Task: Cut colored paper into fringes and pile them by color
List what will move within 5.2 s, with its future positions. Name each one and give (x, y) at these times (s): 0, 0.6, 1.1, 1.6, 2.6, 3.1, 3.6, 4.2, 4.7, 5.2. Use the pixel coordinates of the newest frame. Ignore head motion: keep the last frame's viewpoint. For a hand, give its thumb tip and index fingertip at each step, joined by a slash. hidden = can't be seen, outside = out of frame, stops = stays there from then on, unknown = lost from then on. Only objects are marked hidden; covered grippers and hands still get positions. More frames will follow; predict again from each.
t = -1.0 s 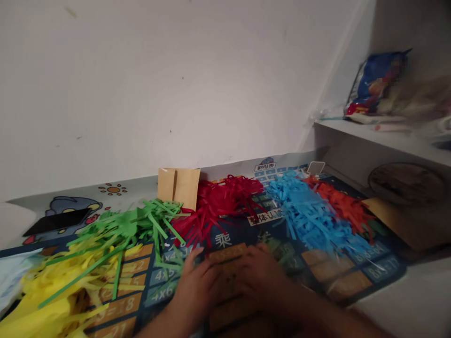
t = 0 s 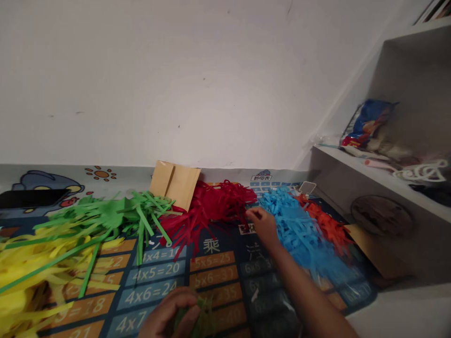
green fringed paper strip: (205, 327) (196, 320) outside outside hidden hidden hidden outside outside outside
thin white tie: hidden hidden hidden hidden (311, 281) (332, 284) (276, 305) (247, 309) (222, 306) (220, 317)
right hand: (247, 216)/(245, 220) (234, 258)/(234, 258) (218, 317)/(219, 309) (217, 331)/(220, 332) (295, 287)/(293, 287) (344, 287)/(340, 290) (258, 321)/(261, 328) (256, 268)/(255, 284) (234, 312)/(230, 325) (233, 325)/(230, 334)

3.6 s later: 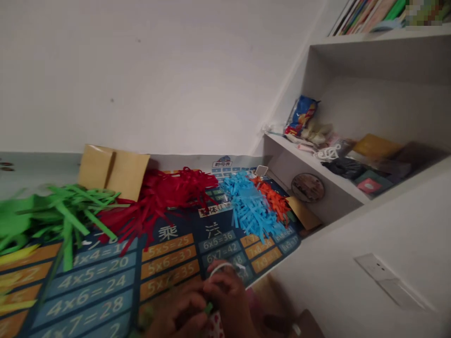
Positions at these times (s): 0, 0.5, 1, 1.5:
green fringed paper strip: hidden (175, 314) (153, 329) outside
thin white tie: (222, 267) (192, 276) (168, 281) (165, 290)
right hand: (208, 285)/(210, 289) (205, 241)/(206, 255) (183, 283)/(180, 295) (181, 293)/(178, 302)

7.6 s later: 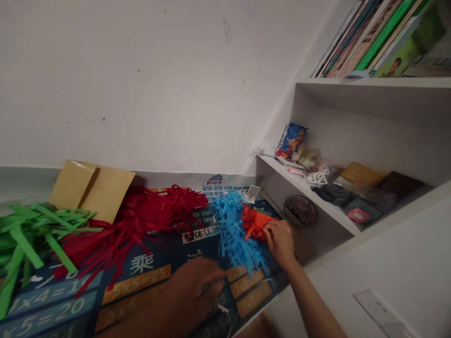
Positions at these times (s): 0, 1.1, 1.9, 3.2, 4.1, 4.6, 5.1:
orange fringed paper sheet: (258, 223) (266, 230) (260, 230) (279, 211) (277, 221) (281, 208) (276, 210)
pile of orange fringed paper: (256, 223) (265, 231) (259, 231) (276, 215) (271, 225) (271, 218) (266, 224)
left hand: (220, 277)/(225, 271) (269, 233)/(271, 235) (267, 227)/(265, 231) (272, 208)/(270, 208) (236, 267)/(241, 267) (209, 270)/(214, 271) (198, 249)/(202, 248)
right hand: (265, 229)/(264, 230) (272, 230)/(278, 234) (270, 235)/(268, 234) (295, 212)/(293, 211) (287, 209)/(293, 216) (295, 188)/(294, 192) (266, 182)/(269, 184)

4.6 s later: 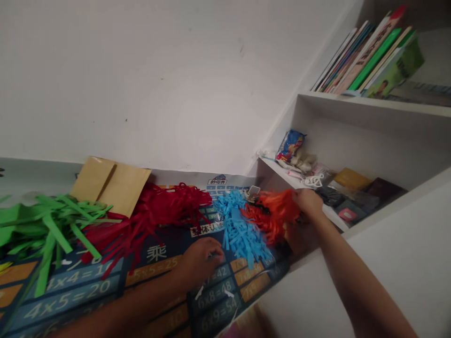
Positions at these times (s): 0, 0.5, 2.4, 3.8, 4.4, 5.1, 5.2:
orange fringed paper sheet: (280, 208) (278, 209) hidden (167, 301) (167, 301) (164, 294) (163, 295)
pile of orange fringed paper: (271, 217) (270, 221) (262, 230) (270, 231) stops
left hand: (219, 259)/(224, 260) (211, 240)/(215, 240) unknown
right hand: (294, 191)/(293, 194) (269, 184)/(272, 186) (267, 229)/(264, 225) (186, 312)/(171, 301) (189, 303)/(176, 305) (182, 277)/(188, 285) (181, 277)/(187, 284)

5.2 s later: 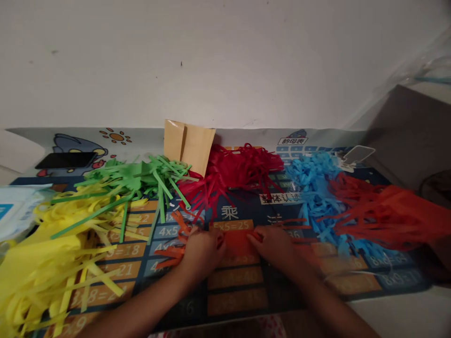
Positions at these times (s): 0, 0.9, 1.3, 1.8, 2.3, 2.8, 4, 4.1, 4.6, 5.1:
orange fringed paper sheet: (237, 244) (242, 241) (239, 239) (237, 239) (237, 235) (236, 234) (237, 233) (237, 232) (233, 227) (236, 229)
left hand: (220, 240)/(218, 241) (237, 259)/(231, 251) (225, 247)/(229, 247) (223, 247)/(227, 251) (222, 232)/(218, 240) (223, 239)/(226, 240) (218, 231)/(218, 235) (218, 234)/(223, 238) (227, 234)/(228, 237) (221, 231)/(221, 233)
right hand: (251, 234)/(258, 242) (257, 246)/(250, 243) (253, 246)/(250, 243) (252, 243)/(251, 245) (251, 230)/(258, 235) (249, 240)/(248, 241) (255, 230)/(258, 231) (254, 232)/(254, 233) (239, 233)/(241, 232) (250, 228)/(253, 230)

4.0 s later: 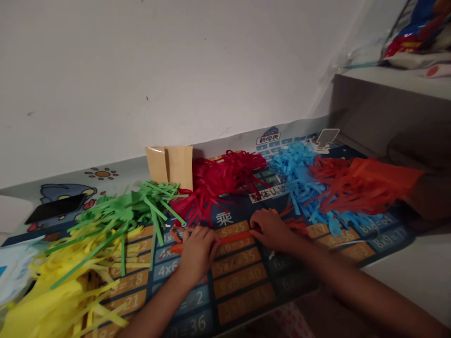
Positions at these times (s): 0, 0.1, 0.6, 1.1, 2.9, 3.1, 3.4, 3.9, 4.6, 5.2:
orange fringed paper sheet: (235, 238) (234, 237) (229, 233) (233, 234) hidden hidden (221, 308) (222, 322) (221, 312) (223, 307)
right hand: (252, 230)/(254, 230) (250, 232)/(251, 233) (237, 237)/(239, 236) (247, 230)/(249, 231) (260, 163)/(263, 161) (265, 171)/(264, 171) (235, 272)/(234, 264) (236, 287)/(233, 283) (236, 291)/(238, 299) (278, 285)/(278, 284)

